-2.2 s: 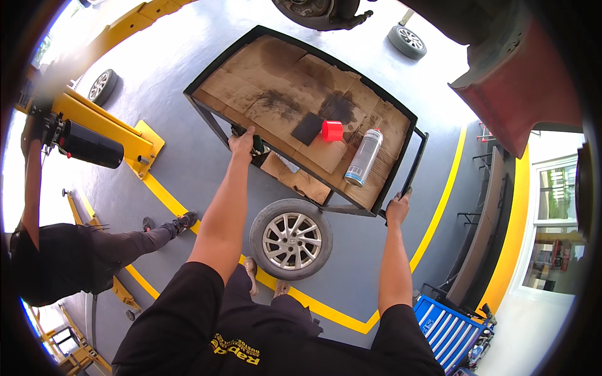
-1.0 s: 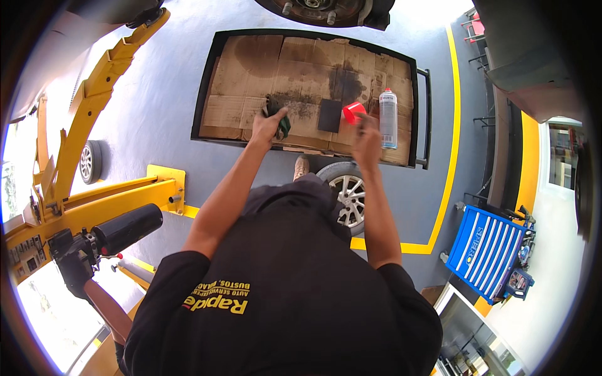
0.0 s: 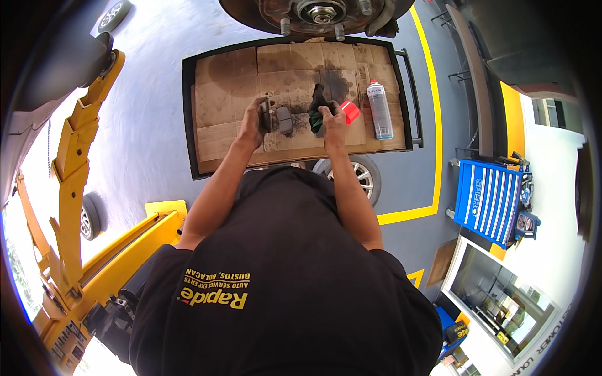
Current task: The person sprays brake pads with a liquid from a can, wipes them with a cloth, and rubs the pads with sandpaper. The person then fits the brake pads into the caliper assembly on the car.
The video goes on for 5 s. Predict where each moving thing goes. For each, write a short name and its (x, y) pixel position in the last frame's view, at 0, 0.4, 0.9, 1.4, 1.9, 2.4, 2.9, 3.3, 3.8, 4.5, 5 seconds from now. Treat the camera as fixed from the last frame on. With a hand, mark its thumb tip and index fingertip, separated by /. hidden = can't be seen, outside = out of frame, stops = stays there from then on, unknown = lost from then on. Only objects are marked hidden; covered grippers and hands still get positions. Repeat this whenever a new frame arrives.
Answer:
dark green cloth: (317, 111) (313, 96) (318, 95) (315, 131) (308, 128) (323, 133) stops
brake pad: (265, 115) (279, 112) (286, 102) (301, 100) (289, 121) (317, 74) (402, 56) outside outside outside outside
brake pad: (284, 119) (293, 115) (296, 115) (298, 116) (300, 117) (325, 127) stops
left hand: (264, 99)/(274, 101) (273, 94)/(295, 93) (270, 86)/(294, 80) (285, 91)/(299, 84) (278, 124)/(292, 112) (309, 75)/(312, 75) (375, 64)/(379, 52) unknown
right hand: (319, 107)/(317, 104) (309, 100)/(314, 94) (316, 103)/(326, 95) (302, 114)/(305, 106) (315, 117)/(316, 107) (329, 87)/(331, 72) (402, 68)/(408, 51) (435, 4)/outside outside outside outside

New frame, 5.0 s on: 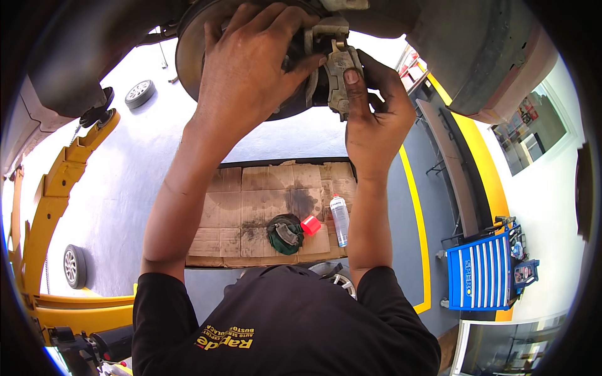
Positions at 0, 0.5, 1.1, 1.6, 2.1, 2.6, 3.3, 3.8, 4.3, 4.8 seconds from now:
brake pad: (342, 79) (340, 78) (335, 74) (334, 58) (330, 51) (326, 44) (322, 39) (323, 32) (315, 38) (304, 27)
left hand: (316, 54)/(310, 19) (310, 60)/(299, 13) (306, 55)/(298, 11) (308, 45)/(297, 5) (308, 35)/outside (305, 27)/outside (301, 16)/outside (299, 7)/outside outside outside
right hand: (348, 70)/(360, 59) (347, 69)/(350, 57) (335, 67)/(348, 54) (335, 51)/(345, 40) (347, 44)/(347, 36) (341, 41)/(337, 32) (331, 21)/(338, 15) (331, 19)/(335, 22) (328, 8)/(334, 15) (316, 1)/(319, 14)

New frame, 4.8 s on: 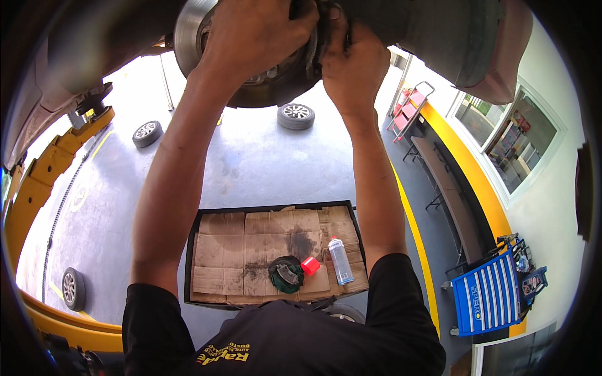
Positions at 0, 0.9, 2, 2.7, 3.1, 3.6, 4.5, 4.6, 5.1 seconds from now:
brake pad: (324, 38) (337, 30) outside outside outside (331, 4) outside outside (326, 5)
right hand: (338, 9)/(338, 25) outside/(348, 14) outside outside outside outside outside/(355, 1) outside/(354, 7) outside/(323, 7)

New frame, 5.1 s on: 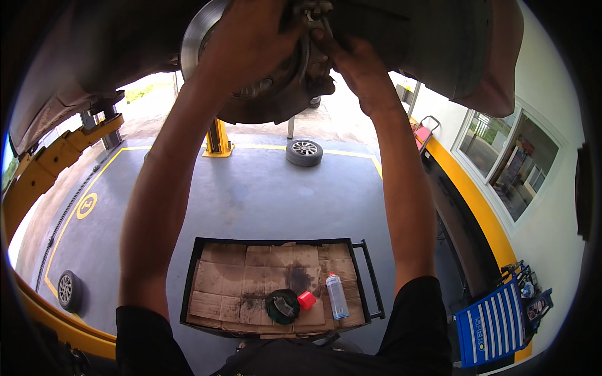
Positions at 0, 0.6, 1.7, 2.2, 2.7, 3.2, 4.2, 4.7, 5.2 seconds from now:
brake pad: (318, 52) (314, 53) (304, 63) (310, 43) (304, 41) (304, 42) hidden hidden hidden
left hand: (295, 16)/(291, 1) (295, 25)/(286, 10) (289, 30)/(277, 9) (300, 18)/outside (294, 24)/(293, 2) (289, 27)/(291, 2) (322, 31)/(325, 13) unknown
right hand: (316, 37)/(316, 53) (313, 46)/(307, 57) (304, 37)/(298, 40) (299, 40)/(304, 29) (295, 45)/(302, 44) (306, 41)/(305, 41) (326, 44)/(331, 34) (314, 44)/(318, 44) (304, 35)/(294, 34)

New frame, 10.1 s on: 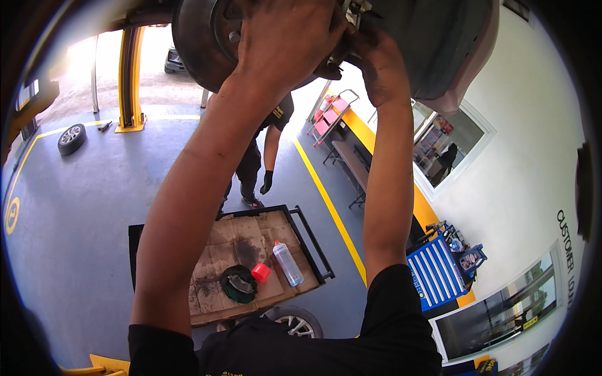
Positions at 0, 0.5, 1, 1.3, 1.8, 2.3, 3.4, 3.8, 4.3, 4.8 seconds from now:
brake pad: (352, 19) (351, 14) (351, 14) (354, 20) (346, 25) (328, 30) (335, 33) (346, 37) (360, 43) (353, 35)
left hand: (336, 6)/outside (340, 7)/outside (339, 5)/outside (336, 5)/outside (336, 8)/outside (363, 0)/outside (349, 12)/outside (343, 12)/outside (346, 10)/outside (352, 11)/outside
right hand: (348, 33)/(343, 22) (362, 16)/(381, 9) (361, 23)/(373, 15) (351, 37)/(360, 37) (352, 35)/(354, 34) (356, 28)/(354, 29) (354, 34)/(355, 41) (335, 32)/(358, 17) (360, 45)/(365, 43) (371, 32)/(355, 34)

